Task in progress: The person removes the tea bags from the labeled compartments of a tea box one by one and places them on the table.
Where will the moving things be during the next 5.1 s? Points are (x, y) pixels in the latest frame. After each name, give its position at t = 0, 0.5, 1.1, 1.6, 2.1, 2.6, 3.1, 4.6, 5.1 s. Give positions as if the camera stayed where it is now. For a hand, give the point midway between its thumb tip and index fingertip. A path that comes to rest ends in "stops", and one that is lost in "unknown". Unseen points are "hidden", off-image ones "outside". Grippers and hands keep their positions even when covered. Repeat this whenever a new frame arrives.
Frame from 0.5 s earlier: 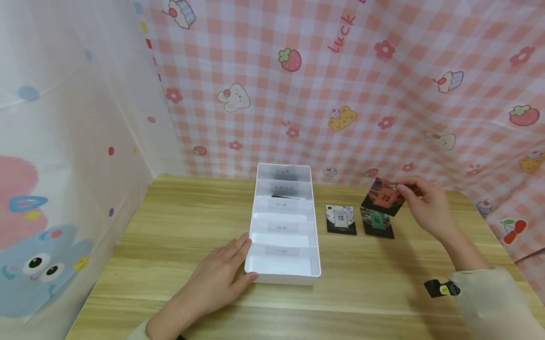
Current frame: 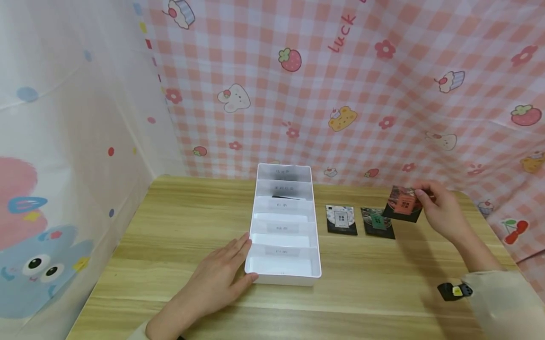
red and black tea bag: (404, 204) (412, 212) (418, 222) (413, 224) (411, 225) stops
right hand: (407, 189) (413, 196) (413, 203) (408, 207) (406, 208) (406, 207) (410, 202) (378, 184) (355, 187)

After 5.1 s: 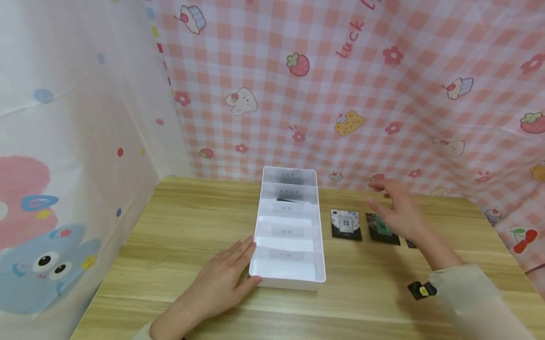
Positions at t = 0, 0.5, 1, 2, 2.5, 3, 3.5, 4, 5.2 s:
teal and black tea bag: (290, 200) (290, 200) (290, 200) (290, 200) (289, 200) (289, 200) (289, 200) (290, 197) (318, 196)
right hand: (361, 191) (329, 195) (310, 196) (288, 201) (288, 204) (289, 204) (290, 201) (291, 196) (319, 187)

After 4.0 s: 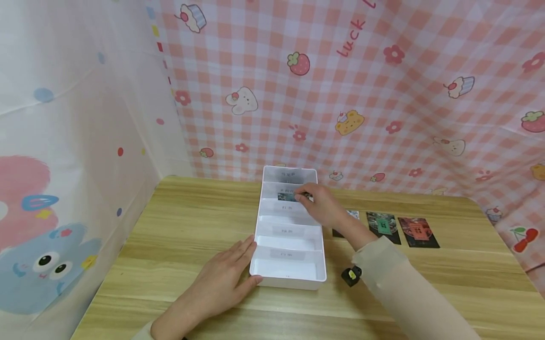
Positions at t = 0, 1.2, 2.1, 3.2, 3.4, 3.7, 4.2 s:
teal and black tea bag: (290, 196) (319, 195) (347, 216) (359, 245) (357, 248) (355, 253) (352, 258)
right hand: (292, 196) (319, 187) (348, 205) (358, 232) (356, 236) (354, 240) (350, 242)

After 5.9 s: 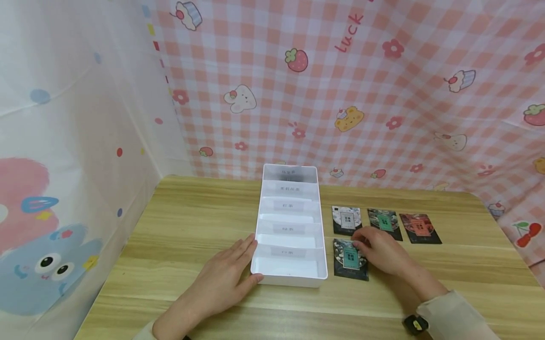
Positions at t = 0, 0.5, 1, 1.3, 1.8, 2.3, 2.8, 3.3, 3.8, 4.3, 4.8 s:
right hand: (348, 239) (353, 230) (354, 220) (349, 213) (333, 202) (314, 186) (300, 179) (290, 180) stops

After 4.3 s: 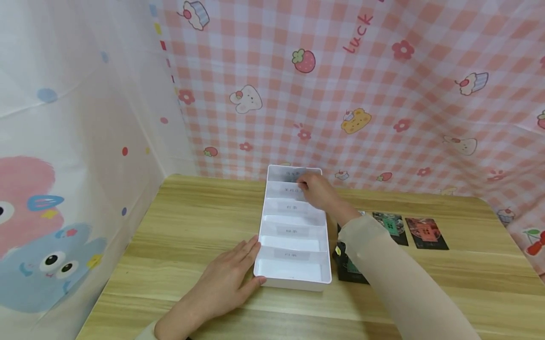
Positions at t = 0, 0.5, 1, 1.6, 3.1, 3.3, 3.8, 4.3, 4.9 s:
yellow and black tea bag: hidden hidden (292, 179) (299, 174) (351, 193) (359, 198) (378, 213) (395, 227) (405, 244)
right hand: (295, 184) (295, 184) (296, 182) (304, 169) (354, 182) (362, 187) (381, 199) (397, 212) (404, 226)

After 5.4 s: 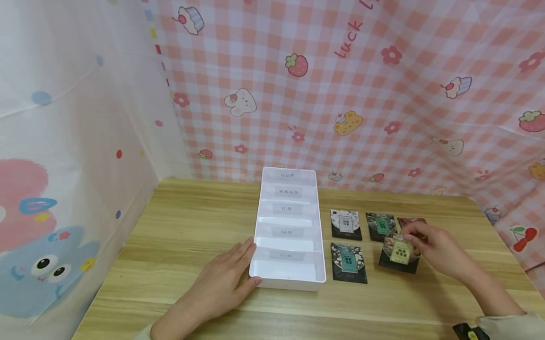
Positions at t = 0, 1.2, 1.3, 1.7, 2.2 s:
yellow and black tea bag: (399, 253) (394, 266) (394, 266) (394, 266) hidden
right hand: (395, 233) (381, 245) stops

